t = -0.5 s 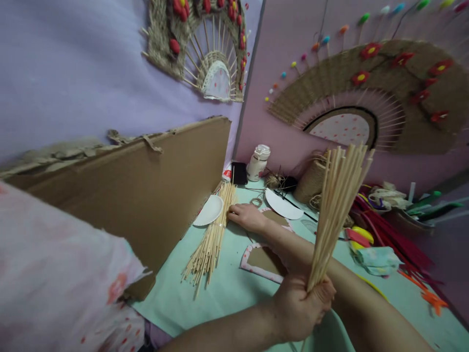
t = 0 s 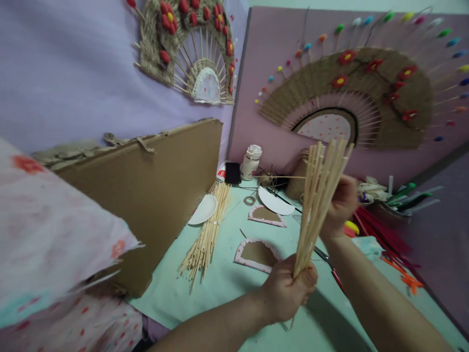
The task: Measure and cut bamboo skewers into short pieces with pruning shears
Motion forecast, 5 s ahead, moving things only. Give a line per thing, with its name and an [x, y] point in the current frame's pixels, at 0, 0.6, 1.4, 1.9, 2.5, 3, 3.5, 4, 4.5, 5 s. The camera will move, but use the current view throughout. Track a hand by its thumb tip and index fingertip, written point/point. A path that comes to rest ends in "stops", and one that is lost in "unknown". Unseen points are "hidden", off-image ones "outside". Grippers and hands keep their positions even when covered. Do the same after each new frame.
loose bunch of bamboo skewers: [311, 225] [324, 230] [394, 239] [375, 243] [381, 237] [336, 243] [327, 234] [340, 239] [313, 225] [308, 218]
single bamboo skewer: [295, 177] [420, 286] hidden hidden hidden hidden hidden hidden hidden hidden
left hand: [319, 270]/[309, 282] [342, 285]/[339, 292] [367, 285]/[354, 294] [352, 285]/[343, 293] [356, 282]/[342, 283] [346, 268]/[328, 274] [338, 261]/[325, 266] [345, 270]/[330, 272] [325, 248]/[312, 253] [322, 242]/[311, 246]
right hand: [313, 181]/[309, 179] outside [396, 259]/[375, 245] [368, 248]/[353, 250] [369, 239]/[356, 249] [338, 245]/[334, 253] [359, 245]/[350, 239] [353, 250]/[348, 247] [400, 256]/[385, 256] [359, 249]/[352, 259]

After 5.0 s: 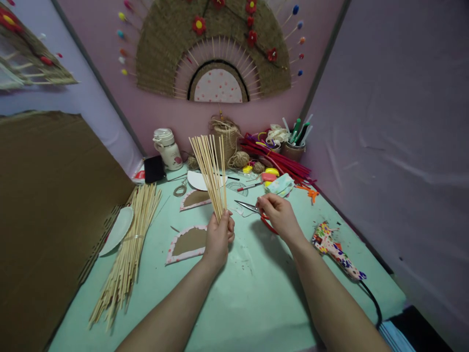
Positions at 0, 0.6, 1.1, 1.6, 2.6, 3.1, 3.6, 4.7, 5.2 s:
loose bunch of bamboo skewers: [216, 191] [227, 192] [235, 195] [243, 195] [242, 197] [245, 197] [247, 197] [252, 199] [253, 200]
left hand: [230, 208]/[229, 214] [236, 212]/[236, 219] [243, 217]/[242, 224] [249, 219]/[247, 228] [247, 218]/[246, 226] [250, 219]/[248, 228] [248, 219]/[248, 228] [250, 221]/[251, 232] [249, 221]/[250, 235]
right hand: [259, 198]/[259, 208] [251, 202]/[252, 205] [245, 207]/[249, 211] [245, 203]/[247, 208] [247, 205]/[250, 206] [247, 203]/[252, 210] [249, 203]/[253, 211] [249, 204]/[252, 206] [247, 204]/[251, 210]

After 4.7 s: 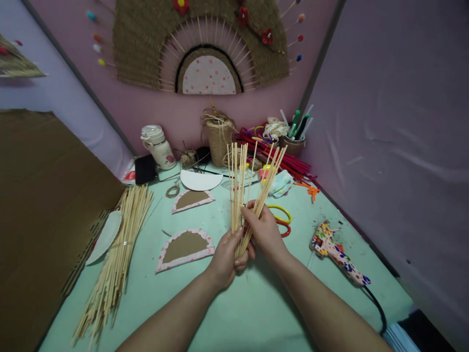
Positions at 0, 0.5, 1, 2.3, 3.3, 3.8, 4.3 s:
loose bunch of bamboo skewers: [246, 200] [247, 202] [247, 202] [249, 202] [254, 204] stops

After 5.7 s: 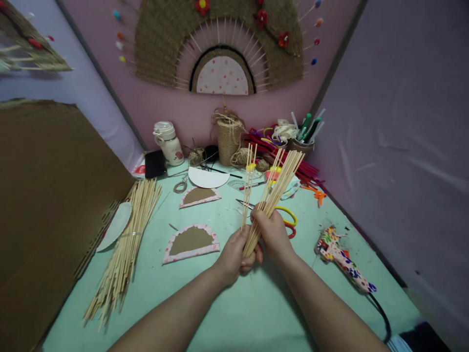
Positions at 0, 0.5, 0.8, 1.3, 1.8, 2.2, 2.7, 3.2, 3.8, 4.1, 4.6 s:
loose bunch of bamboo skewers: [265, 205] [266, 206] [285, 207] [302, 217] [288, 221] [256, 178] [130, 178] [164, 187] [122, 186] [134, 192] [174, 179]
pink-edged cardboard semicircle: [191, 242] [191, 242] [191, 242] [191, 242] [191, 242] [191, 242] [198, 242] [204, 246] [216, 218] [215, 213] [198, 191]
left hand: [248, 223]/[254, 238] [249, 224]/[256, 242] [263, 241]/[265, 265] [272, 269]/[268, 281] [274, 263]/[270, 268] [250, 237]/[251, 249] [170, 199]/[175, 211] [192, 205]/[191, 218] [169, 201]/[172, 216] [168, 203]/[170, 218] [192, 214]/[198, 226]
right hand: [252, 210]/[254, 215] [252, 210]/[254, 215] [261, 218]/[264, 235] [251, 251]/[264, 268] [247, 244]/[247, 264] [277, 208]/[253, 213] [196, 270]/[194, 229] [207, 265]/[203, 228] [220, 232]/[226, 208] [213, 226]/[219, 204] [200, 197]/[198, 193]

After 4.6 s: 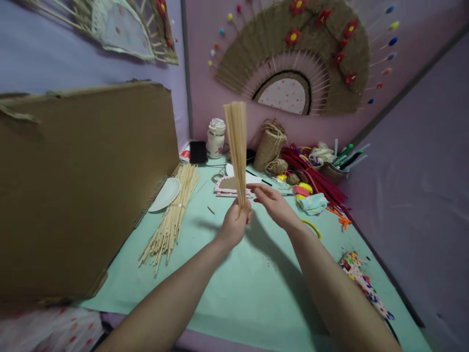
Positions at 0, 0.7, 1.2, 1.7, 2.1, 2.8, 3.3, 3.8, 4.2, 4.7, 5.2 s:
loose bunch of bamboo skewers: [240, 166] [301, 205] [287, 220] [273, 199] [265, 227] [264, 235] stops
red and yellow handled shears: [308, 227] [308, 227] [308, 227] [301, 217] stops
left hand: [250, 198]/[248, 210] [290, 248]/[280, 252] [277, 242]/[271, 244] [258, 222]/[256, 225] [247, 238]/[254, 241] [257, 243]/[252, 232] [259, 243]/[255, 221] [266, 251]/[258, 220] [261, 247]/[256, 225] [260, 250]/[253, 224] unknown
right hand: [253, 187]/[246, 184] [294, 202]/[291, 200] [290, 212]/[284, 215] [297, 227]/[295, 218] [314, 217]/[312, 211] [277, 234]/[273, 220] [261, 251]/[266, 223] [258, 258]/[267, 224] [271, 248]/[269, 222] [268, 250]/[269, 221] [262, 259]/[269, 223]

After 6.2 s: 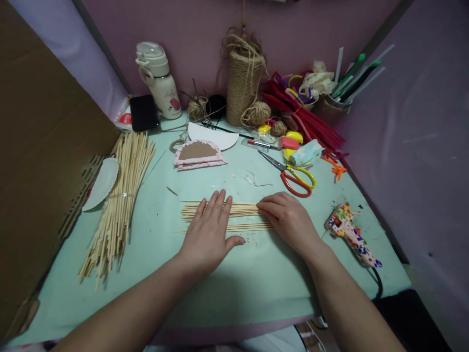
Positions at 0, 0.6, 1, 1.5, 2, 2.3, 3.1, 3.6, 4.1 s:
right hand: [261, 209]/[256, 207] [260, 204]/[255, 205] [260, 208]/[255, 209] [257, 210]/[251, 202] [242, 231]/[246, 196] [245, 227]/[243, 198] [236, 238]/[242, 199] [237, 238]/[242, 198] [257, 153]/[259, 146]

